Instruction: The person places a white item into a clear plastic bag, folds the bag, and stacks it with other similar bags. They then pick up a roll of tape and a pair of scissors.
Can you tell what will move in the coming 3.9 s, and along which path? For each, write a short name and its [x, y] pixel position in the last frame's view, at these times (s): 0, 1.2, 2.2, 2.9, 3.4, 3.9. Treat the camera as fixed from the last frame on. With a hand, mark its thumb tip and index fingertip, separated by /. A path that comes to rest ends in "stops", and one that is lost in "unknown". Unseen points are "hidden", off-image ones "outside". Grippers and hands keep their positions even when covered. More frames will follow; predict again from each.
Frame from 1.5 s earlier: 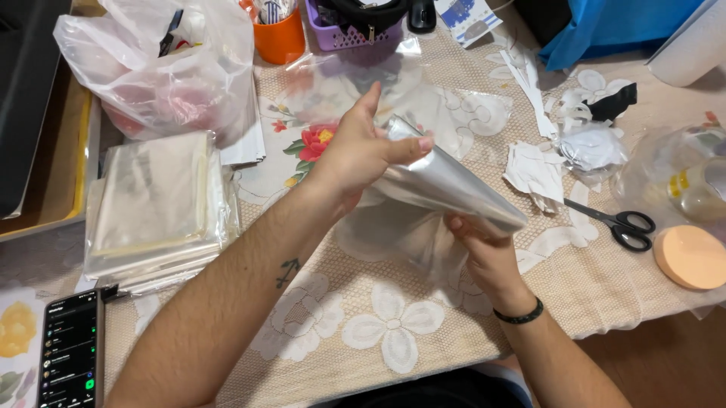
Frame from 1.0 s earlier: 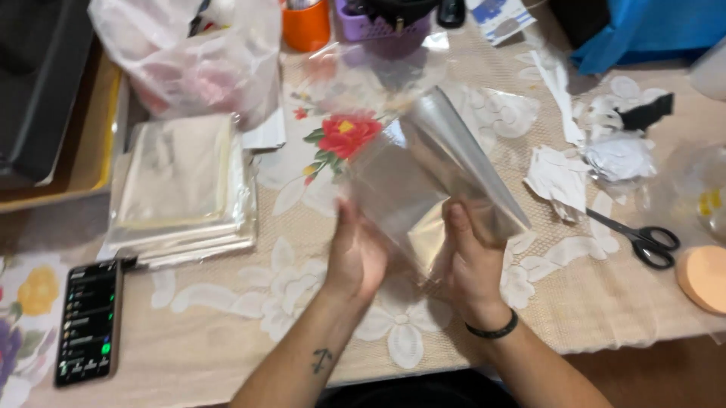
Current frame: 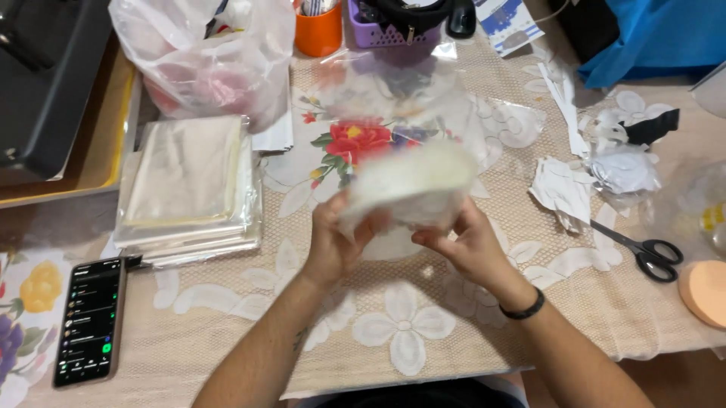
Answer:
stack of clear plastic bags: [411, 195] [415, 199] [418, 210] [415, 211] [462, 189] [678, 199]
left hand: [357, 193]/[383, 180] [393, 203]/[374, 194] [393, 210]/[378, 190] [400, 207]/[401, 200] [439, 191]/[443, 179] [500, 188]/[512, 151]
right hand: [411, 242]/[423, 197] [395, 211]/[409, 188] [450, 232]/[452, 203] [421, 262]/[438, 226] [473, 223]/[485, 199] [695, 231]/[659, 192]

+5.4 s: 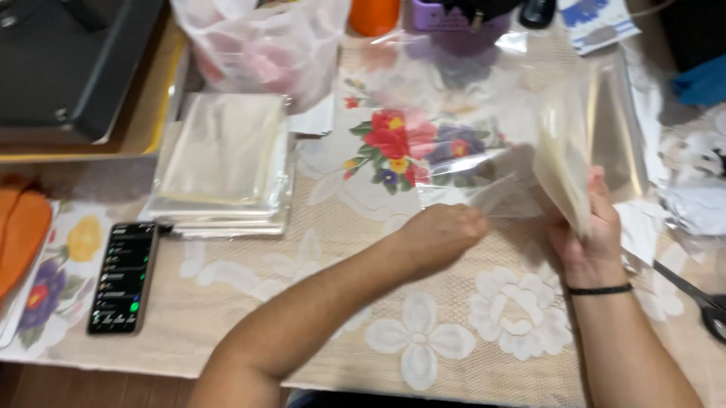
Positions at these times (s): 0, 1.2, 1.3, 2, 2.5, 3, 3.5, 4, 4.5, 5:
stack of clear plastic bags: [588, 142] [566, 239] [583, 235] [476, 200] [508, 252] [509, 244] [506, 233] [514, 237] [501, 228] [522, 268]
left hand: [464, 227]/[470, 240] [511, 301]/[494, 213] [501, 268]/[500, 218] [454, 219]/[450, 213] [483, 271]/[481, 226] [486, 287]/[448, 212] [477, 257]/[461, 228] [477, 261]/[472, 241] [433, 211]/[440, 205] [439, 237]/[447, 233]
right hand: [595, 172]/[584, 171] [585, 273]/[575, 259] [589, 271]/[561, 266] [576, 281]/[558, 208] [490, 267]/[504, 246] [483, 277]/[509, 239] [480, 267]/[495, 258] [497, 279]/[525, 228] [503, 246]/[509, 234] [533, 290]/[499, 272]

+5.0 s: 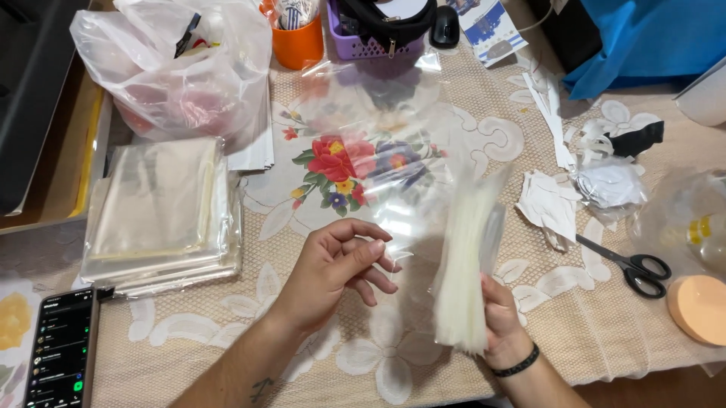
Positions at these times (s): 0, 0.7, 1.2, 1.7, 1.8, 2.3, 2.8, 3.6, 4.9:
stack of clear plastic bags: [468, 261] [439, 271] [437, 266] [415, 277] [407, 285] [401, 278] [389, 279] [373, 273] [386, 282]
left hand: [381, 246]/[389, 241] [357, 259]/[344, 205] [367, 276]/[379, 262] [412, 280]/[404, 275] [409, 279]/[398, 278] [396, 276]/[388, 271] [383, 277]/[377, 270] [359, 270]/[340, 240] [366, 271]/[363, 244]
right hand: [480, 280]/[450, 269] [455, 286]/[438, 252] [452, 278]/[441, 259] [423, 283]/[425, 236] [434, 278]/[466, 223] [452, 307]/[462, 255] [430, 307]/[429, 292] [399, 302]/[414, 249] [398, 293]/[395, 277]

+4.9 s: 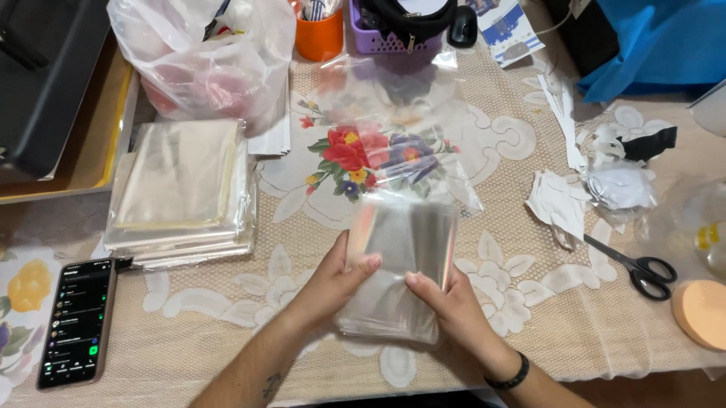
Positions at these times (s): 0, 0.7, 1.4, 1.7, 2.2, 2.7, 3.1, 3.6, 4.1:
stack of clear plastic bags: [397, 267] [471, 222] [527, 187] [487, 143] [465, 248] [457, 228] [456, 201] [443, 183] [439, 187]
single clear plastic bag: [422, 179] [422, 179] [410, 177] [393, 155] [385, 155] [397, 154] [387, 156] [378, 147] [391, 146]
left hand: [379, 254]/[375, 229] [441, 244]/[447, 219] [414, 220]/[436, 207] [403, 204]/[405, 207] [397, 197]/[406, 189] [387, 197]/[401, 164] [386, 190]/[409, 163] [388, 187]/[415, 157] [418, 223]/[451, 146]
right hand: [408, 278]/[405, 265] [488, 254]/[483, 246] [545, 213]/[538, 212] [503, 167]/[505, 173] [473, 242]/[465, 210] [482, 229]/[465, 202] [485, 207]/[477, 181] [461, 199]/[472, 169] [457, 195]/[461, 173]

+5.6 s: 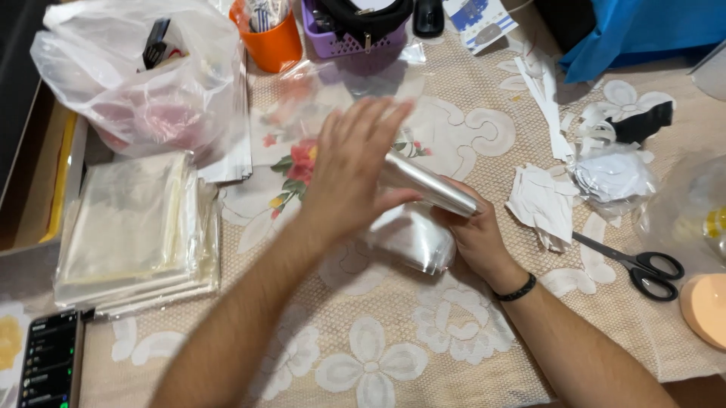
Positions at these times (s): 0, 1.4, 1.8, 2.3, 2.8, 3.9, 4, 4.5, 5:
stack of clear plastic bags: [414, 210] [429, 166] [408, 193] [414, 179] [375, 221] [397, 235] [397, 229] [397, 230] [407, 229]
single clear plastic bag: [361, 170] [342, 156] [350, 144] [363, 126] [332, 174] stops
left hand: [424, 200]/[412, 106] [341, 203]/[353, 176] [340, 199]/[346, 167] [326, 175]/[357, 139] [314, 216]/[355, 189] [381, 260]/[370, 227] [385, 266]/[370, 221] [389, 258]/[370, 224] [358, 269]/[361, 233]
right hand: [431, 211]/[432, 179] [466, 186]/[476, 166] [443, 215]/[458, 187] [446, 197]/[450, 167] [416, 228]/[418, 205] [400, 280]/[419, 246] [397, 274]/[417, 229] [386, 263]/[399, 233] [404, 254]/[413, 256]

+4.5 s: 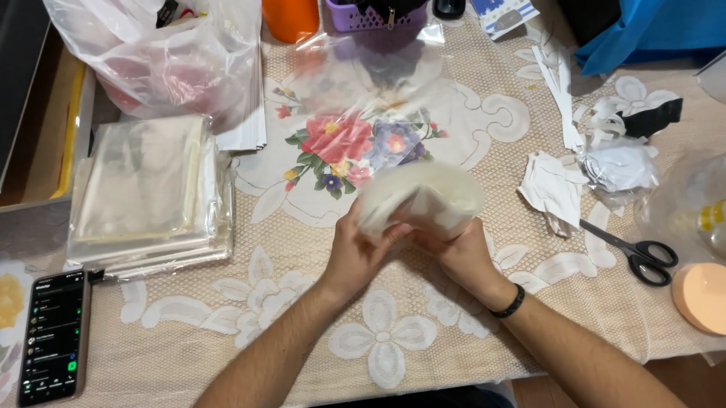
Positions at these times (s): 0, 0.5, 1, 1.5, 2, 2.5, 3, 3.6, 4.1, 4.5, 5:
stack of clear plastic bags: [417, 202] [424, 203] [419, 194] [400, 189] [373, 206] [381, 208] [428, 207] [482, 221] [467, 220] [456, 224] [411, 183]
left hand: [411, 227]/[392, 194] [374, 239]/[381, 204] [378, 233]/[375, 207] [335, 177]/[393, 181] [342, 167]/[370, 179] [345, 168]/[352, 152] [398, 198]/[392, 156] [396, 179]/[405, 163] [381, 186]/[384, 188] [380, 191]/[384, 190] [376, 196]/[392, 171]
right hand: [403, 234]/[417, 207] [417, 229]/[425, 231] [414, 216]/[420, 212] [410, 203]/[412, 189] [341, 193]/[369, 188] [369, 212]/[371, 194] [416, 213]/[418, 202] [478, 231]/[473, 214] [467, 232]/[463, 217] [454, 239]/[453, 214] [453, 218]/[437, 186]

